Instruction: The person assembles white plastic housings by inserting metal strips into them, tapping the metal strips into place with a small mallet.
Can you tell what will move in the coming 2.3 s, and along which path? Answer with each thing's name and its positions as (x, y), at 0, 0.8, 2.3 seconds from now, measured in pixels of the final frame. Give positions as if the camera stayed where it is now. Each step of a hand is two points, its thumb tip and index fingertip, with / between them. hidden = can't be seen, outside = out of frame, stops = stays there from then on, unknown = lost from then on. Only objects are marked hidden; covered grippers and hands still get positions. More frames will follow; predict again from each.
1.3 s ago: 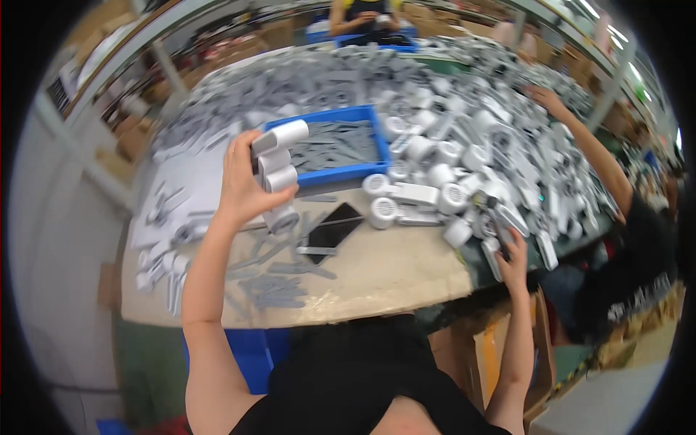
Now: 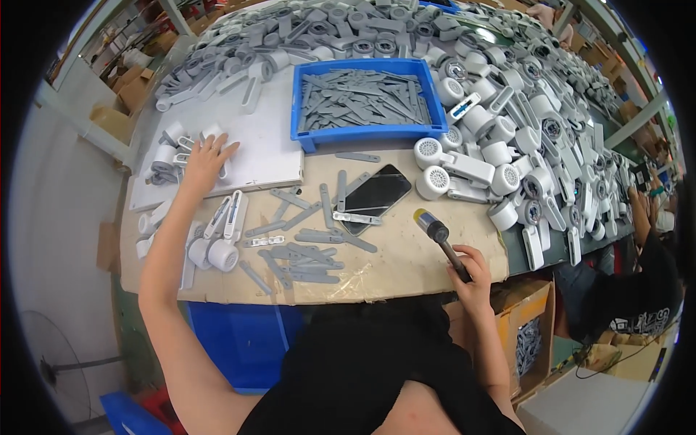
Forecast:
small mallet: (444, 244) (431, 225) (456, 233)
white plastic housing: hidden (222, 151) (436, 243)
left hand: (212, 167)/(229, 146) (215, 154)/(216, 149) (300, 262)/(305, 252)
right hand: (450, 269)/(456, 265) (434, 259)/(437, 254) (366, 245)/(364, 237)

